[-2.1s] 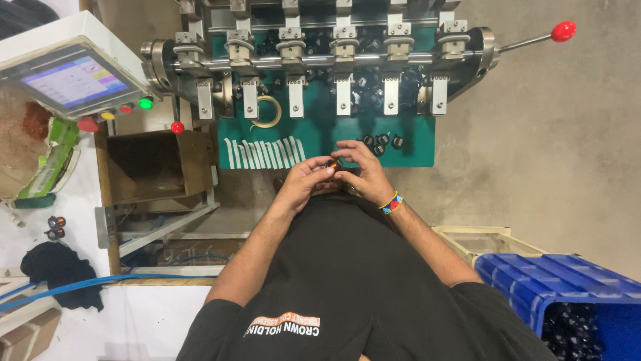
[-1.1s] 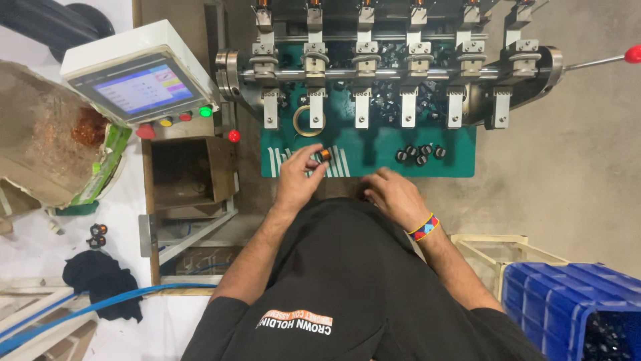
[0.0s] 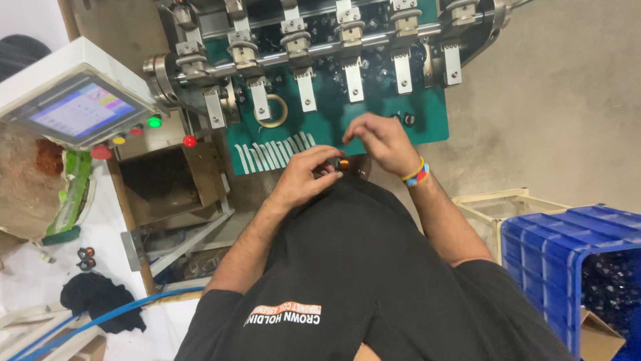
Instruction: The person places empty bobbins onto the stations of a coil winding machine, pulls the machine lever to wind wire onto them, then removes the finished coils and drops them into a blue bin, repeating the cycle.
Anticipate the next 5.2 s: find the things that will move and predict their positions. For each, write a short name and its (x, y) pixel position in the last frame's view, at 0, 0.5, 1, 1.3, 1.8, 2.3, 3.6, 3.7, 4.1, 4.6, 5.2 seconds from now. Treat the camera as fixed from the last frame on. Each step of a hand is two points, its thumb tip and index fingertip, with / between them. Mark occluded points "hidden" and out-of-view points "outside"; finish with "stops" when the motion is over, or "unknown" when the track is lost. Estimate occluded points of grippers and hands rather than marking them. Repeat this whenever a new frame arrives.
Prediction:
copper-wound black bobbin: (340, 163) (322, 132) (309, 136) (323, 164) (301, 168) (322, 166) (313, 151) (328, 181) (318, 157) (304, 115) (282, 157)
left hand: (336, 175)/(340, 154) (327, 142)/(320, 122) (313, 148)/(306, 128) (321, 173)/(319, 152) (298, 179)/(301, 157) (319, 176)/(323, 156) (309, 160)/(314, 146) (319, 185)/(325, 171) (310, 162)/(317, 146) (297, 124)/(302, 112) (280, 162)/(279, 154)
right hand: (357, 128)/(356, 133) (379, 167)/(370, 164) (366, 160)/(362, 162) (336, 169)/(319, 125) (310, 158)/(308, 154) (329, 129)/(325, 130) (346, 167)/(344, 172) (339, 144)/(337, 148) (327, 154)/(321, 157) (336, 180)/(332, 182) (421, 190)/(423, 189)

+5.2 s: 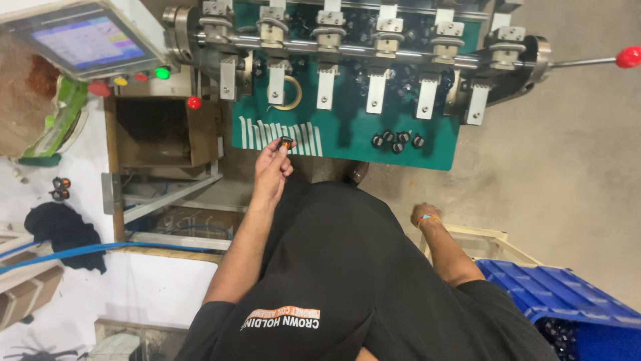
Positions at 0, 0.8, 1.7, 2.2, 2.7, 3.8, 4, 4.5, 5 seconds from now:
copper-wound black bobbin: (286, 143) (289, 136) (346, 138) (372, 165) (374, 168) hidden hidden hidden hidden
white tape strip: (319, 140) (319, 140) (350, 150) (368, 164) (372, 169) hidden hidden hidden hidden
handful of empty black bobbins: hidden hidden hidden hidden hidden (354, 98) (355, 102) (339, 152) (361, 145)
left hand: (283, 148)/(284, 139) (291, 144)/(290, 128) (339, 147)/(342, 126) (362, 168)/(370, 159) (366, 171)/(379, 150) (359, 87)/(371, 86) (356, 74)/(371, 76) (351, 122)/(367, 131) (364, 146)/(369, 131)
right hand: (411, 211)/(413, 210) (303, 161)/(303, 155) (367, 154)/(362, 157) (382, 161)/(383, 156) (375, 178)/(380, 160) (376, 216)/(376, 214) (376, 215)/(375, 214) (353, 149)/(367, 138) (374, 145)/(373, 133)

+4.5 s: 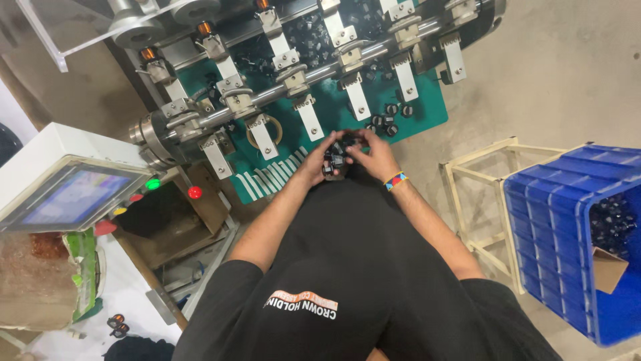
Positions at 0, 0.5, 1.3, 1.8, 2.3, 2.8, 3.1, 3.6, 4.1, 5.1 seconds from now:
empty black bobbin: hidden hidden hidden hidden (401, 122) (403, 107) stops
empty black bobbin: hidden hidden hidden hidden hidden hidden hidden (337, 146) (343, 153) (363, 121)
handful of empty black bobbins: (337, 158) (353, 143) (362, 155) (361, 143) (367, 139) (338, 149) (342, 142) (333, 144) (338, 153) (319, 158)
left hand: (334, 128)/(352, 126) (357, 142)/(355, 127) (368, 144)/(359, 130) (366, 143)/(361, 127) (378, 137)/(364, 118) (350, 143)/(340, 129) (356, 138)/(344, 124) (342, 144)/(336, 126) (343, 159)/(338, 136) (332, 159)/(317, 136)
right hand: (348, 149)/(354, 131) (366, 137)/(357, 125) (427, 89)/(417, 89) (423, 90)/(411, 93) (386, 114)/(376, 112) (394, 95)/(388, 97) (393, 96)/(377, 104) (341, 123)/(337, 125) (345, 145)/(340, 136) (353, 123)/(344, 126)

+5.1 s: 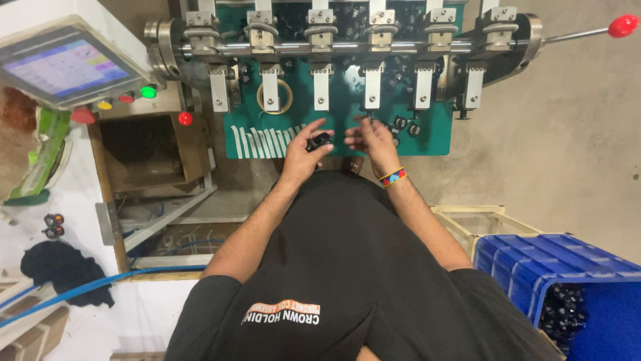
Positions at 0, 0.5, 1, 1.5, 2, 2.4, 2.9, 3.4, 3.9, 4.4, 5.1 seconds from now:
bunch of taped black coils: (404, 127) (404, 127) (404, 127) (404, 127) (404, 127) (404, 127) (404, 127) (404, 127) (404, 127) (404, 127) (390, 131)
empty black bobbin: hidden hidden hidden (276, 132) (270, 121) stops
handful of empty black bobbins: (319, 141) (297, 141) (283, 148) (276, 140) (256, 163) (263, 152) (260, 139) hidden hidden hidden hidden
empty black bobbin: hidden hidden hidden hidden hidden hidden hidden (222, 137) (224, 121) stops
left hand: (330, 147)/(325, 120) (312, 131)/(309, 123) (298, 148)/(287, 132) (288, 145)/(279, 128) (261, 147)/(266, 150) (263, 147)/(267, 140) (260, 145)/(253, 128) (244, 150)/(232, 125) (238, 128)/(242, 115) (244, 130)/(246, 121) (277, 171)/(268, 170)
right hand: (363, 120)/(353, 121) (333, 121)/(324, 120) (337, 112)/(326, 116) (290, 129)/(288, 128) (298, 111)/(283, 116) (299, 112)/(284, 118) (276, 135)/(267, 134) (251, 138)/(249, 136) (248, 117)/(243, 116) (258, 139)/(260, 128) (363, 136)/(381, 110)

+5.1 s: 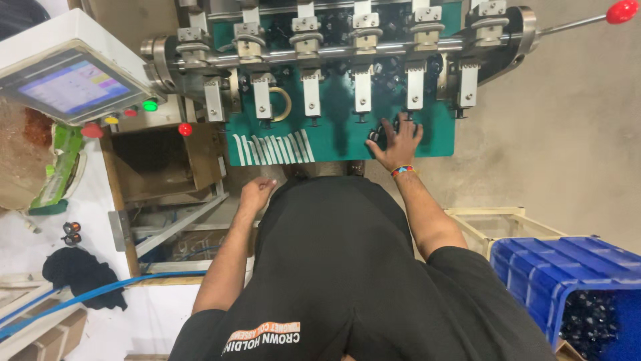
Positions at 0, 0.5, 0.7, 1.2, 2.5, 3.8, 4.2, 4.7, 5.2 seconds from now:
bunch of taped black coils: (390, 132) (389, 123) (382, 123) (380, 121) (388, 111) (175, 332) stops
black cloth: (83, 278) (83, 278) (83, 278) (83, 278) (83, 278) (68, 281) (98, 292) (185, 285) (240, 229)
left hand: (280, 177)/(272, 176) (275, 214)/(268, 220) (276, 243)/(276, 261) (283, 216)/(276, 223) (278, 239)/(275, 247) (98, 274)/(64, 278) (89, 312)/(89, 301) (143, 294)/(157, 254) (224, 267)/(248, 218)
right hand: (363, 139)/(380, 112) (373, 143)/(374, 116) (362, 141)/(363, 118) (367, 146)/(361, 124) (385, 80)/(373, 85) (230, 255)/(219, 240) (244, 239)/(243, 229) (192, 290)/(186, 271) (229, 242)/(239, 203)

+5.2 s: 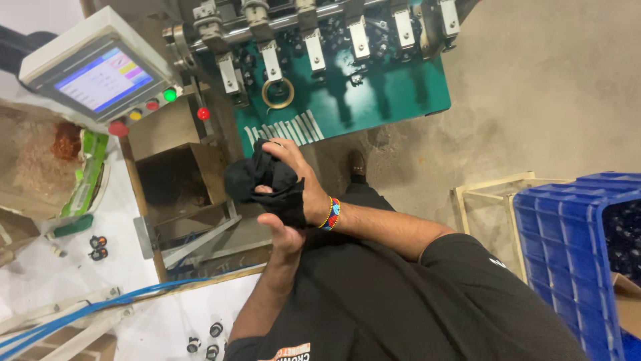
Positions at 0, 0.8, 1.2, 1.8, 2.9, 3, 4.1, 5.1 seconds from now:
black cloth: (266, 185) (422, 84) (365, 99) (344, 109) (212, 135) (206, 142) (111, 279) (111, 279)
roll of masking tape: (277, 92) (277, 92) (277, 92) (277, 92) (277, 92) (277, 92) (277, 92) (377, 156)
left hand: (257, 223)/(272, 179) (297, 167)/(292, 164) (291, 204)/(289, 213) (254, 211)/(257, 220) (213, 124)/(203, 123) (199, 134)/(194, 137) (221, 173)/(217, 170) (375, 117)/(364, 110)
right hand: (259, 193)/(263, 148) (408, 94)/(424, 71) (360, 107)/(359, 79) (336, 123)/(344, 101) (228, 104)/(215, 137) (226, 122)/(216, 148) (293, 114)/(288, 107) (371, 136)/(368, 152)

